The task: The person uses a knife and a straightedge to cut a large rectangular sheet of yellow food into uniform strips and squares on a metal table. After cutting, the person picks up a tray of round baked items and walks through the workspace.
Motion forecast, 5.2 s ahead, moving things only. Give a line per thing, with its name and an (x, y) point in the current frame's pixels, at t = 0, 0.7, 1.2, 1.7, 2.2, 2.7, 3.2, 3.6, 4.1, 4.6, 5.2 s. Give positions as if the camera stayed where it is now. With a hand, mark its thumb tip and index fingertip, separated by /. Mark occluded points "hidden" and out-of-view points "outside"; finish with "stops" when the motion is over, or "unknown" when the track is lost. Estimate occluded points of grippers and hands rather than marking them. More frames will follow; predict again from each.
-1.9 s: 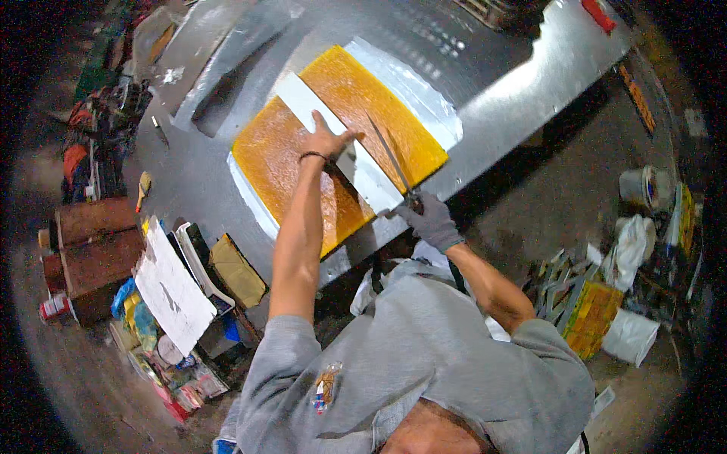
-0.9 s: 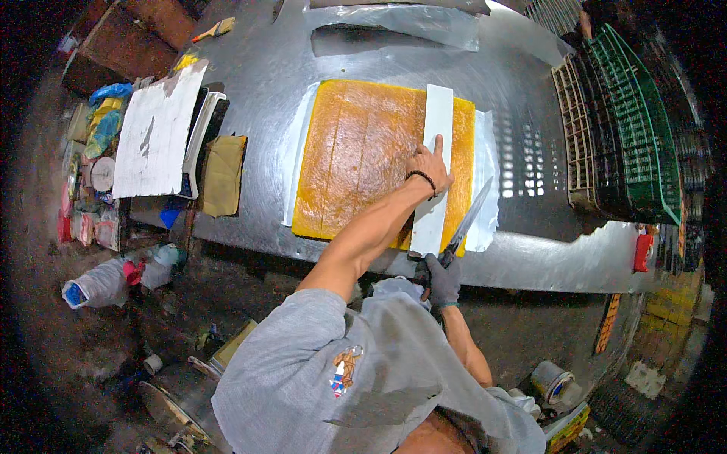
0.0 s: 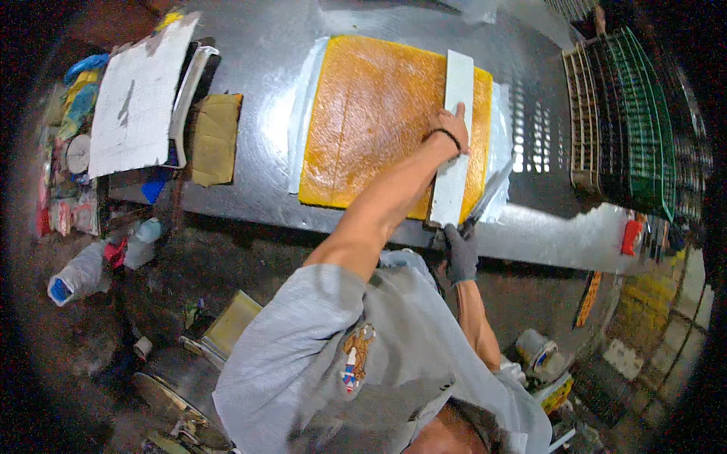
long knife with black handle: (485, 199) (487, 196) (491, 126) (471, 92) (474, 102) (474, 99) (468, 100) (468, 116) (460, 157) (451, 204) (448, 220)
white straightedge: (454, 138) (453, 144) (447, 141) (441, 137) (439, 138) (440, 139) (437, 137) (435, 136) (434, 134) (430, 135) (437, 137)
left hand: (467, 153)/(461, 103) (458, 157)/(455, 109) (454, 156)/(454, 107) (438, 153)/(445, 105) (437, 153)/(443, 106) (435, 153)/(444, 105) (434, 147)/(444, 103) (430, 149)/(441, 100) (431, 146)/(440, 97) (431, 145)/(436, 94) (437, 146)/(444, 96)
right hand: (448, 229)/(450, 226) (452, 231)/(459, 231) (477, 165)/(485, 153) (465, 120)/(469, 109) (471, 133)/(468, 125) (470, 128)/(468, 122) (460, 133)/(462, 125) (459, 151)/(461, 142) (453, 186)/(457, 173) (444, 232)/(451, 215) (438, 248)/(448, 228)

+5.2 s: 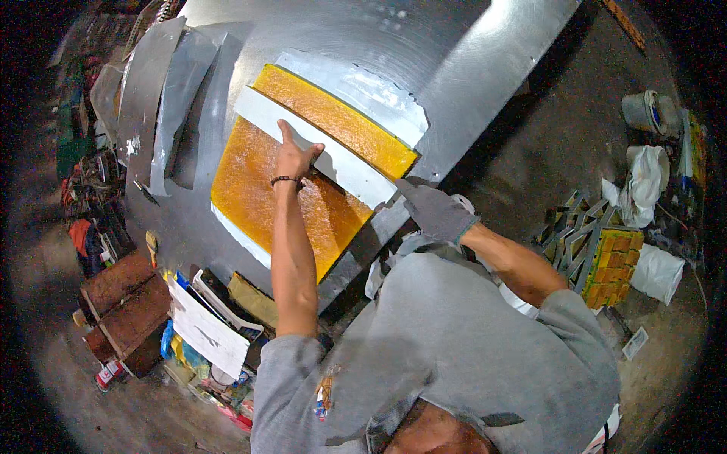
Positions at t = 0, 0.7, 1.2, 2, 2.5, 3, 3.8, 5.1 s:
long knife with black handle: (392, 180) (430, 208) (330, 125) (277, 104) (433, 210) (440, 133) (353, 62) (468, 192)
white straightedge: (315, 145) (315, 147) (312, 144) (315, 142) (315, 142) (318, 202) stops
yellow food slab on plastic liner: (304, 165) (304, 165) (304, 165) (304, 165) (304, 165) (304, 165) (300, 175) (318, 156)
left hand: (324, 147)/(278, 122) (324, 146)/(276, 124) (325, 148)/(281, 131) (335, 161)/(295, 139) (336, 157)/(291, 132) (340, 219)/(335, 219) (275, 247)/(273, 247) (219, 182)/(218, 163)
right hand: (412, 209)/(402, 184) (460, 247)/(456, 221) (375, 164)/(366, 138) (296, 121)/(303, 118) (462, 245)/(460, 226) (468, 195)/(477, 182) (382, 104)/(384, 79) (434, 239)/(443, 223)

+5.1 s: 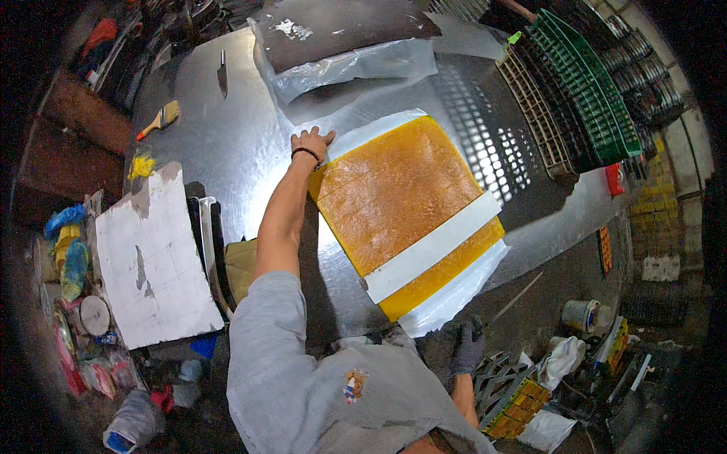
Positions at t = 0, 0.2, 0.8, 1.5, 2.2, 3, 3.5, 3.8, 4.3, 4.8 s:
long knife with black handle: (509, 303) (517, 302) (526, 279) (514, 220) (506, 205) (514, 292) (509, 329) (510, 315) (476, 264) (406, 293)
white straightedge: (436, 246) (436, 246) (436, 246) (436, 246) (436, 246) (436, 246) (423, 248) (400, 226) (290, 285) (354, 245)
left hand: (318, 147)/(333, 134) (317, 146)/(329, 136) (298, 236)/(296, 223) (312, 372)/(303, 373) (390, 303)/(392, 304) (359, 319)/(350, 316) (404, 260)/(419, 233) (384, 240)/(390, 203) (295, 269)/(276, 255) (379, 242)/(336, 229)
right hand: (466, 325)/(473, 317) (475, 320)/(482, 313) (497, 292)/(502, 284) (493, 237)/(493, 243) (495, 239)/(496, 239) (487, 312)/(490, 313) (478, 342)/(483, 345) (483, 331)/(487, 333) (449, 296)/(455, 297) (384, 320)/(393, 316)

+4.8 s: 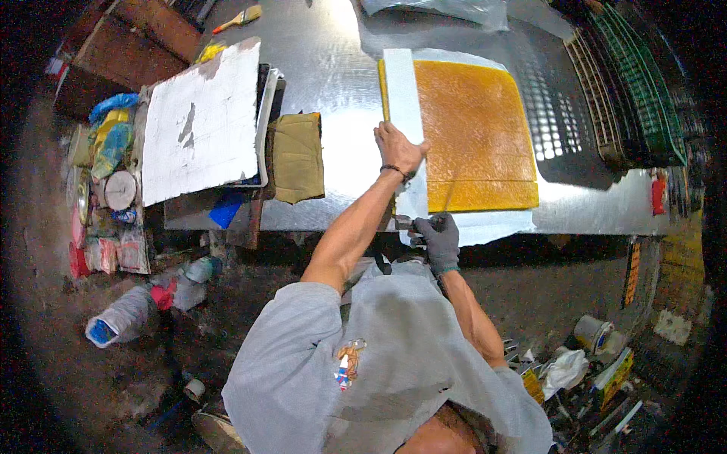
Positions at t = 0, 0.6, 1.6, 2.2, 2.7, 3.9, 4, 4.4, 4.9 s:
long knife with black handle: (446, 199) (447, 191) (450, 179) (459, 183) (454, 183) (447, 184) (447, 184) (462, 161) (448, 172)
left hand: (429, 147)/(389, 127) (429, 146)/(385, 124) (433, 144)/(387, 122) (432, 141)/(390, 119) (422, 143)/(383, 114) (421, 149)/(400, 105) (418, 148)/(400, 101) (416, 152)/(402, 105) (413, 153)/(398, 104)
right hand: (418, 220)/(428, 222) (416, 214)/(425, 217) (417, 213)/(424, 217) (423, 213)/(423, 220) (421, 213)/(428, 219) (419, 214)/(428, 217) (418, 213)/(426, 217) (443, 202)/(450, 207) (417, 213)/(425, 220)

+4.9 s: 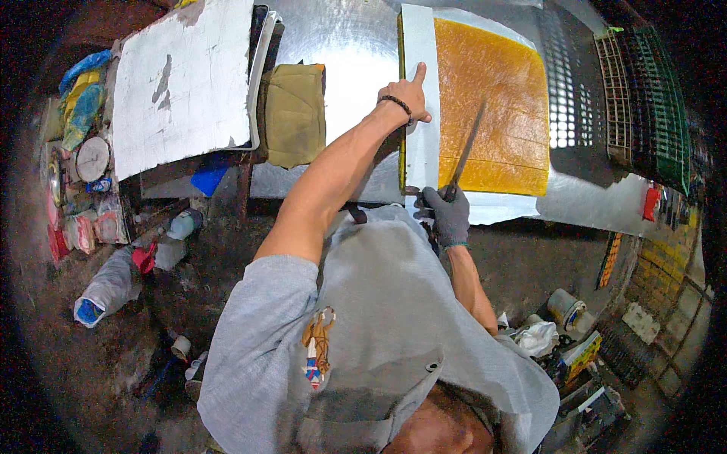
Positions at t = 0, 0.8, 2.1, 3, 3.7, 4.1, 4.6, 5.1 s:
long knife with black handle: (466, 150) (477, 158) (431, 46) (431, 50) (433, 57) (432, 76) (435, 114) (434, 149)
white straightedge: (421, 98) (423, 98) (410, 98) (408, 96) (406, 98) (402, 96) (396, 94) (396, 94)
left hand: (428, 120)/(418, 64) (431, 119)/(420, 64) (412, 131)/(408, 67) (408, 126)/(409, 63) (404, 118)/(406, 59) (399, 118)/(403, 57) stops
right hand: (428, 189)/(435, 196) (427, 189)/(432, 197) (425, 73)/(435, 62) (430, 78)/(431, 76) (423, 94)/(430, 85) (422, 109)/(430, 101) (427, 149)/(435, 135) (426, 176)/(432, 162)

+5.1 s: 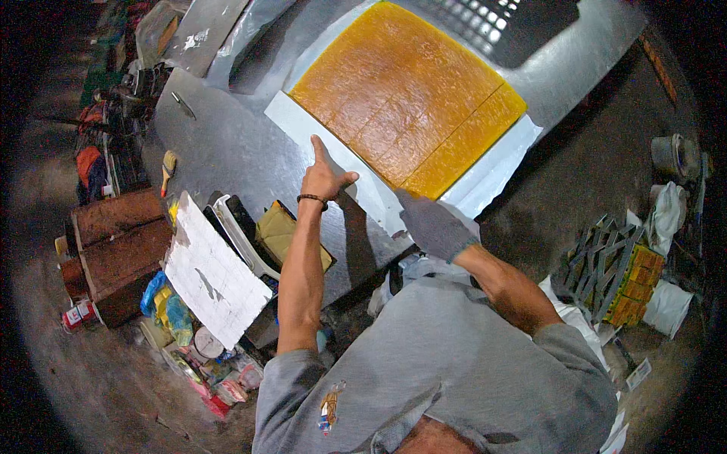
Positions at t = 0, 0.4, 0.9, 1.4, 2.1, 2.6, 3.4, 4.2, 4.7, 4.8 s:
long knife with black handle: (389, 185) (402, 199) (405, 199) (423, 217) (418, 214) (461, 237) (401, 159) (440, 130) stops
white straightedge: (335, 166) (335, 166) (338, 165) (339, 166) (339, 166) (341, 164) (339, 159) (367, 131) stops
left hand: (356, 177)/(308, 138) (351, 177)/(305, 137) (354, 174)/(306, 139) (352, 175)/(305, 136) (351, 172)/(305, 137) (354, 173)/(307, 135) (359, 145)/(305, 133) (389, 116)/(335, 107) (385, 119)/(339, 102) (394, 116)/(340, 103)
right hand: (401, 213)/(400, 194) (416, 230)/(412, 209) (421, 232)/(418, 206) (440, 251)/(435, 226) (433, 241)/(428, 217) (488, 297)/(491, 276) (414, 216)/(427, 208) (443, 189)/(452, 185) stops

